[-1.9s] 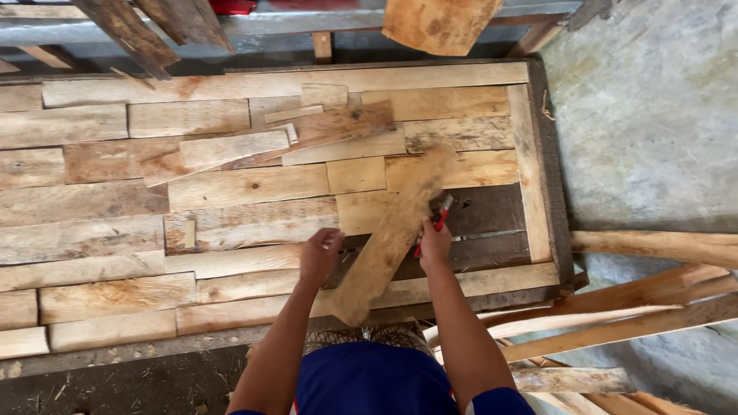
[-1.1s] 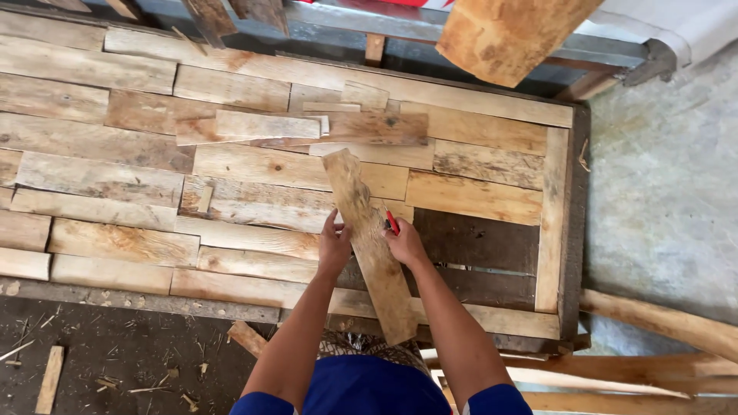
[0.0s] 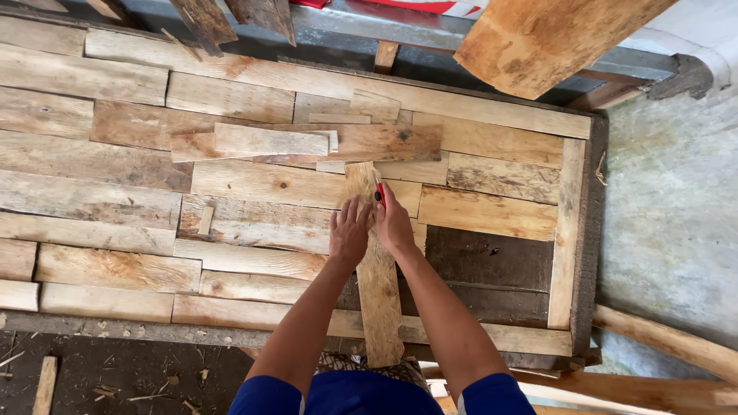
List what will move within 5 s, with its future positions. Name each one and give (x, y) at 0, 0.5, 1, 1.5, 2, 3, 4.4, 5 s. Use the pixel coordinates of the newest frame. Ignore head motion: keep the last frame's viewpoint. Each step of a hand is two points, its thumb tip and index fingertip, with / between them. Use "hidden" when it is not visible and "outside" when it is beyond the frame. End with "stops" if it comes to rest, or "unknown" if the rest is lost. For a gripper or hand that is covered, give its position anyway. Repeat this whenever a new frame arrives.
red utility knife: (381, 196) (388, 177) (381, 183) (378, 182) (380, 187) (376, 190) (379, 207) (380, 219)
right hand: (379, 204)/(385, 182) (384, 185)/(391, 172) (382, 197)/(389, 170) (380, 197)/(385, 171) (381, 203)/(387, 176) (377, 206)/(383, 177) (379, 225)/(386, 196) (380, 238)/(387, 207)

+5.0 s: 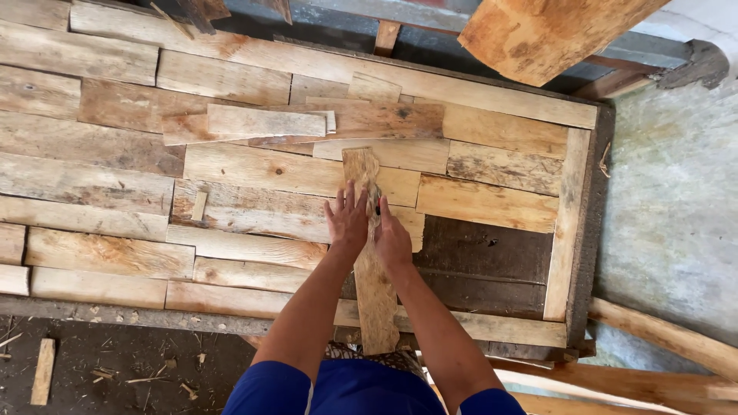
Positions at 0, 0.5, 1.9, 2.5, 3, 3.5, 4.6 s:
red utility knife: (378, 207) (379, 219) (386, 195) (408, 233) (425, 238) (393, 242) (382, 228)
left hand: (367, 219)/(363, 186) (363, 219)/(362, 187) (363, 220)/(361, 188) (365, 220)/(364, 192) (364, 245)/(373, 223) stops
right hand: (379, 227)/(386, 196) (378, 239)/(387, 208) (386, 208)/(394, 182) (405, 245)/(416, 222) (421, 252)/(435, 226) (393, 258)/(401, 230) (383, 246)/(391, 215)

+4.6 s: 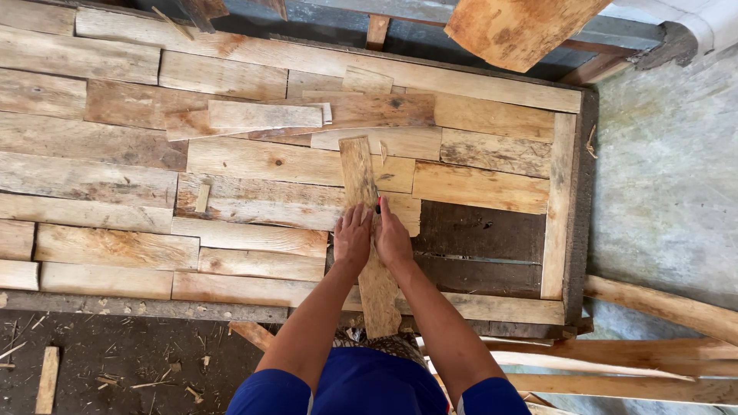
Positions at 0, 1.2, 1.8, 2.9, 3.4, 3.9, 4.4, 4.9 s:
long mottled tan wood veneer strip: (368, 236) (373, 236) (372, 234) (370, 232) (371, 231) (374, 227) (377, 171) (375, 171)
red utility knife: (378, 207) (386, 223) (384, 222) (386, 244) (390, 264) (393, 266) (395, 207) (391, 207)
left hand: (365, 232)/(369, 208) (373, 228)/(373, 207) (366, 230)/(372, 205) (363, 231)/(371, 205) (363, 229)/(371, 204) (363, 241)/(356, 217) (369, 221)/(376, 202) (370, 231)/(383, 200)
right hand: (380, 225)/(386, 195) (387, 246)/(393, 211) (383, 246)/(392, 211) (383, 262)/(394, 235) (387, 287)/(398, 254) (392, 285)/(401, 255) (394, 226)/(404, 195) (388, 228)/(400, 197)

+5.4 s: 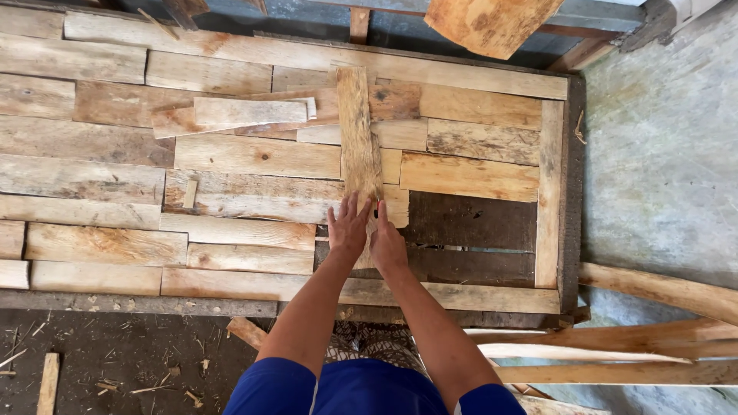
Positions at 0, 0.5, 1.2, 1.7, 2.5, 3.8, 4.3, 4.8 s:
red utility knife: (377, 212) (382, 225) (380, 208) (379, 207) (378, 206) (379, 216) (379, 225) (380, 236)
right hand: (375, 234)/(385, 201) (381, 246)/(391, 213) (379, 225)/(388, 194) (378, 225)/(388, 194) (378, 224)/(387, 193) (378, 236)/(388, 203) (377, 246)/(389, 215) (377, 257)/(388, 225)

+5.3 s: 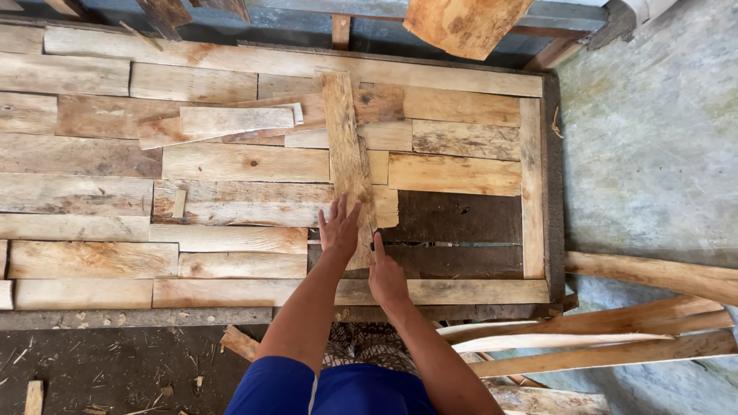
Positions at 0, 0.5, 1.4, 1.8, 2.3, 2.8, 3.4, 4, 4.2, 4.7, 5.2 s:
long mottled tan wood veneer strip: (349, 169) (350, 169) (349, 170) (350, 167) (349, 171) (357, 173) (357, 183) (351, 186) stops
red utility knife: (374, 244) (377, 263) (391, 251) (380, 199) (381, 197) (388, 203) (389, 209) (379, 206) (372, 208) (368, 226) (368, 258)
left hand: (351, 228)/(358, 200) (353, 226)/(358, 200) (356, 227)/(356, 198) (360, 221)/(345, 193) (354, 209)/(331, 183) (350, 207)/(349, 203) (350, 213)/(349, 210) (345, 221)/(328, 201) (348, 225)/(344, 202) (355, 224)/(346, 201) (352, 230)/(343, 202)
right hand: (371, 265)/(380, 236) (376, 288)/(384, 256) (387, 262)/(391, 247) (371, 207)/(380, 205) (372, 203)/(378, 204) (375, 210)/(377, 212) (375, 215)/(376, 217) (378, 211)/(386, 193) (371, 216)/(378, 191) (369, 237)/(376, 213) (370, 275)/(376, 250)

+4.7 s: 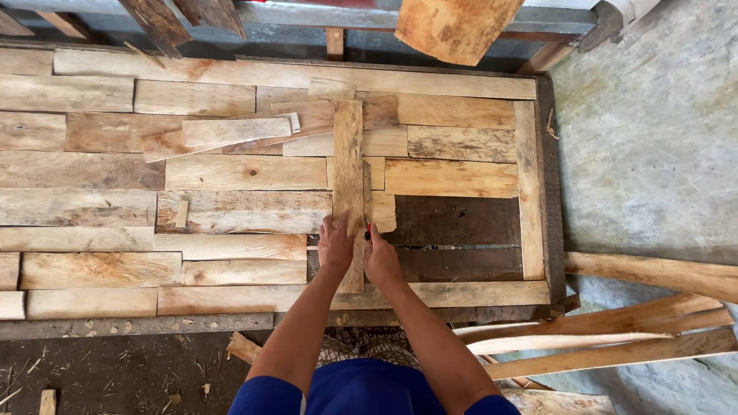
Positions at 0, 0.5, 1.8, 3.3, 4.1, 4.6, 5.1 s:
long mottled tan wood veneer strip: (348, 196) (348, 198) (334, 182) (335, 182) (336, 184) (330, 176) (322, 177)
red utility knife: (368, 234) (368, 266) (362, 219) (382, 251) (379, 218) (359, 155) (343, 153)
left hand: (354, 233)/(345, 210) (352, 239)/(343, 211) (345, 231)/(341, 206) (343, 230)/(338, 203) (368, 229)/(364, 228) (329, 199)/(327, 201) (323, 178)/(321, 181)
right hand: (369, 246)/(376, 221) (370, 283)/(376, 258) (364, 230)/(366, 206) (382, 259)/(389, 255) (372, 229)/(370, 226) (355, 163)/(361, 158) (337, 165)/(349, 158)

